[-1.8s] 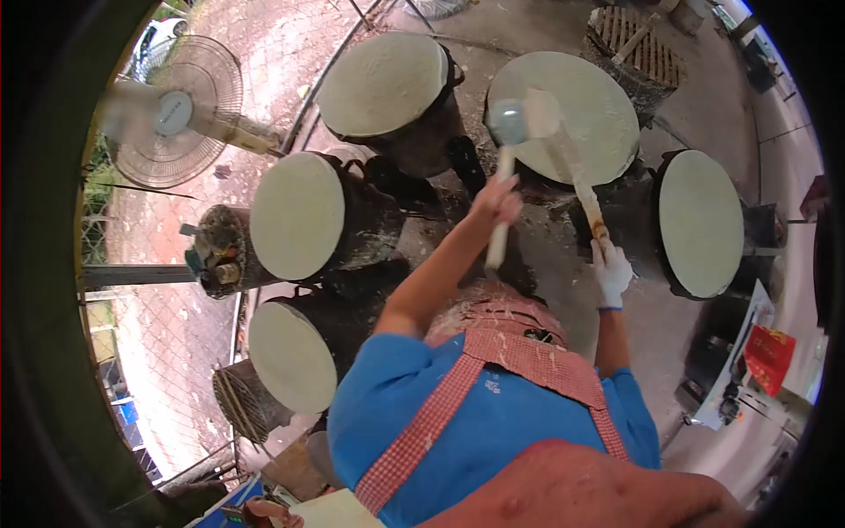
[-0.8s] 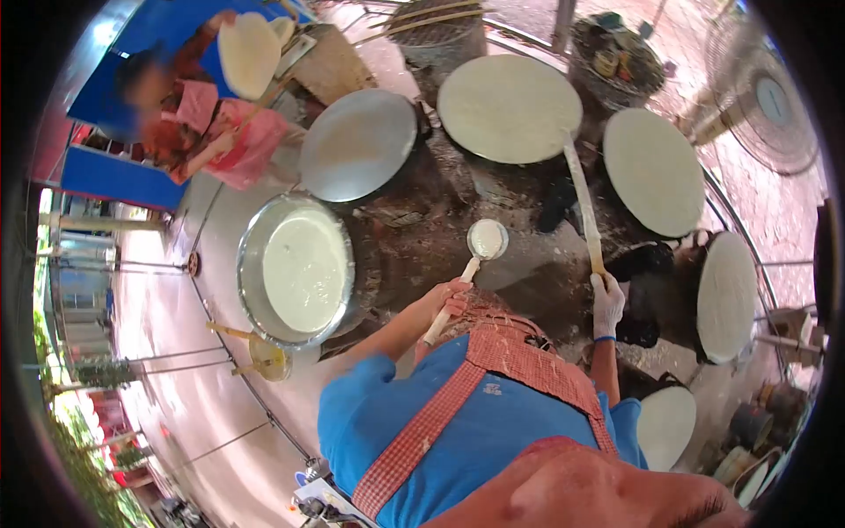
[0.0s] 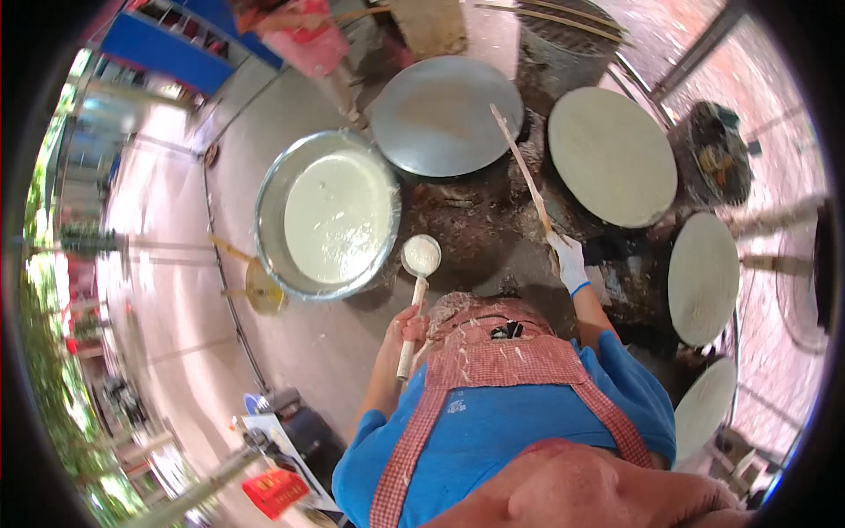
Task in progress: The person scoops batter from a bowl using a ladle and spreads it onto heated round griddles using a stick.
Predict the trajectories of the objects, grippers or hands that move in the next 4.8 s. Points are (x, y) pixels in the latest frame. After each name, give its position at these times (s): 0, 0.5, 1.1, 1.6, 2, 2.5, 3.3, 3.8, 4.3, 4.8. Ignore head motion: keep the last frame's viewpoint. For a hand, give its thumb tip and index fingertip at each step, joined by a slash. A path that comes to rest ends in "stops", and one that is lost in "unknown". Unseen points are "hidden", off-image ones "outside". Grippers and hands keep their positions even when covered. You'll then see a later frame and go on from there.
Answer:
metal ladle with pale handle: (419, 293) (326, 261) (224, 241) (230, 232) (288, 205) (420, 97) (372, 123) (354, 181) (359, 180) (349, 204)
flat wooden spreading stick: (524, 172) (374, 226) (321, 228) (314, 212) (355, 208) (517, 123) (451, 91) (490, 106) (445, 99) (452, 109)
left hand: (415, 304)/(423, 302) (332, 277)/(331, 266) (227, 243)/(230, 250) (229, 238)/(234, 238) (288, 218)/(294, 219) (419, 121)/(423, 113) (375, 136)/(365, 108) (351, 214)/(344, 187) (359, 217)/(347, 192) (361, 235)/(343, 216)
right hand: (550, 234)/(551, 246) (411, 228)/(425, 219) (343, 252)/(354, 236) (353, 237)/(364, 234) (397, 244)/(412, 244) (547, 200)/(557, 191) (470, 127)/(475, 126) (497, 141)/(495, 144) (482, 134)/(481, 136) (504, 129)/(506, 136)

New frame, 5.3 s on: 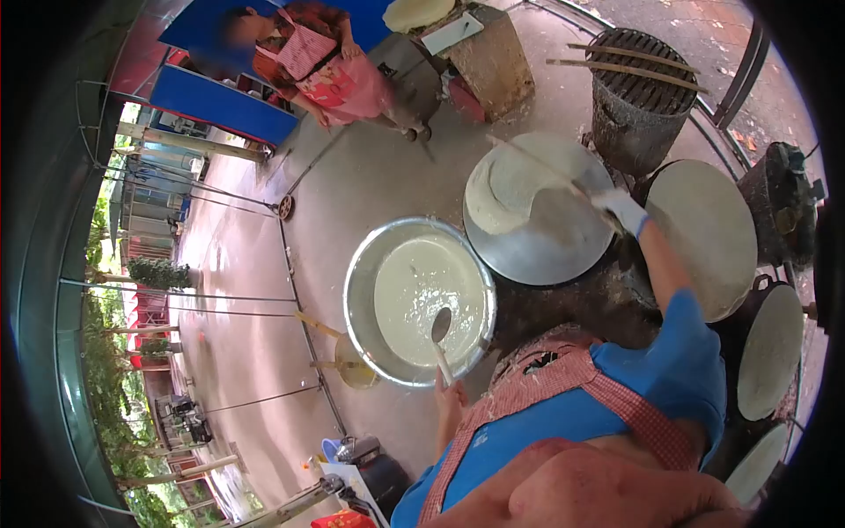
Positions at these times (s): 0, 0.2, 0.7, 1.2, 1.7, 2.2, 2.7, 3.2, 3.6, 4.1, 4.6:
metal ladle with pale handle: (441, 356) (445, 365) (448, 382) (437, 392) (426, 394) (425, 408) (448, 401) (457, 394) (464, 388) (450, 390) (449, 368)
flat wooden spreading stick: (549, 172) (531, 225) (540, 239) (566, 260) (525, 306) (576, 288) (593, 259) (567, 273) (609, 184) (555, 262) (564, 234)
left hand: (458, 381)/(439, 364) (459, 387)/(441, 373) (465, 401)/(446, 387) (453, 411)/(439, 396) (429, 416)/(429, 399) (432, 425)/(428, 431) (450, 419)/(443, 426) unknown
right hand: (592, 205)/(590, 208) (588, 236)/(594, 241) (604, 237)/(605, 239) (638, 264)/(642, 261) (546, 350)/(554, 342) (588, 337)/(593, 332) (598, 304)/(603, 300) (600, 310)/(605, 303) (607, 228)/(607, 228) (577, 311)/(576, 308) (609, 272)/(612, 267)

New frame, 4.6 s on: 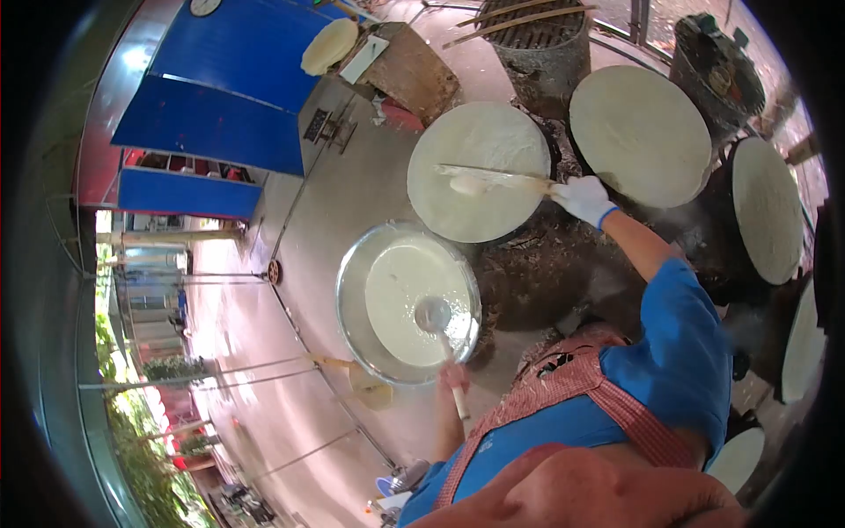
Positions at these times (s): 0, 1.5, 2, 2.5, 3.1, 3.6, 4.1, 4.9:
metal ladle with pale handle: (446, 347) (641, 343) (702, 337) (729, 304) (743, 340) (742, 399) (737, 399) (588, 369)
flat wooden spreading stick: (499, 178) (741, 328) (787, 362) hidden hidden outside hidden (658, 306)
large thin round pancake: (803, 341) (803, 341) (803, 341) (803, 341) hidden outside stops
left hand: (447, 362)/(447, 369) (627, 347)/(640, 352) (696, 335)/(699, 341) (721, 306)/(717, 305) (735, 336)/(734, 343) (740, 396)/(739, 402) (732, 395)/(732, 400) (586, 380)/(583, 383)
right hand: (556, 195)/(559, 190) (717, 392)/(717, 387) (763, 399)/(764, 405) (809, 360)/(809, 362) unknown

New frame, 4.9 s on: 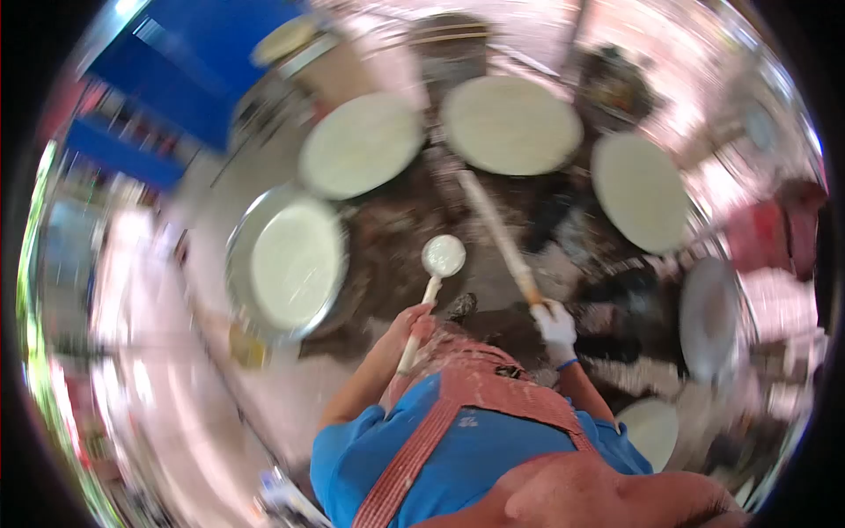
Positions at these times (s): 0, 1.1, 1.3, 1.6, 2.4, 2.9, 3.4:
metal ladle with pale handle: (430, 293) (239, 281) (160, 263) (154, 245) (574, 271) (732, 316) (760, 282)
flat wooden spreading stick: (502, 240) (297, 269) (231, 218) (224, 208) (586, 338) (724, 367) (720, 352)
left hand: (429, 305)/(426, 307) (242, 283)/(243, 290) (162, 271)/(166, 261) (164, 265)/(166, 256) (564, 266)/(571, 274) (723, 322)/(728, 317) (743, 288)/(759, 278)
right hand: (533, 309)/(537, 301) (329, 285)/(338, 271) (272, 238)/(273, 219) (276, 239)/(285, 234) (579, 401)/(581, 402) (696, 400)/(700, 401) (695, 366)/(696, 371)

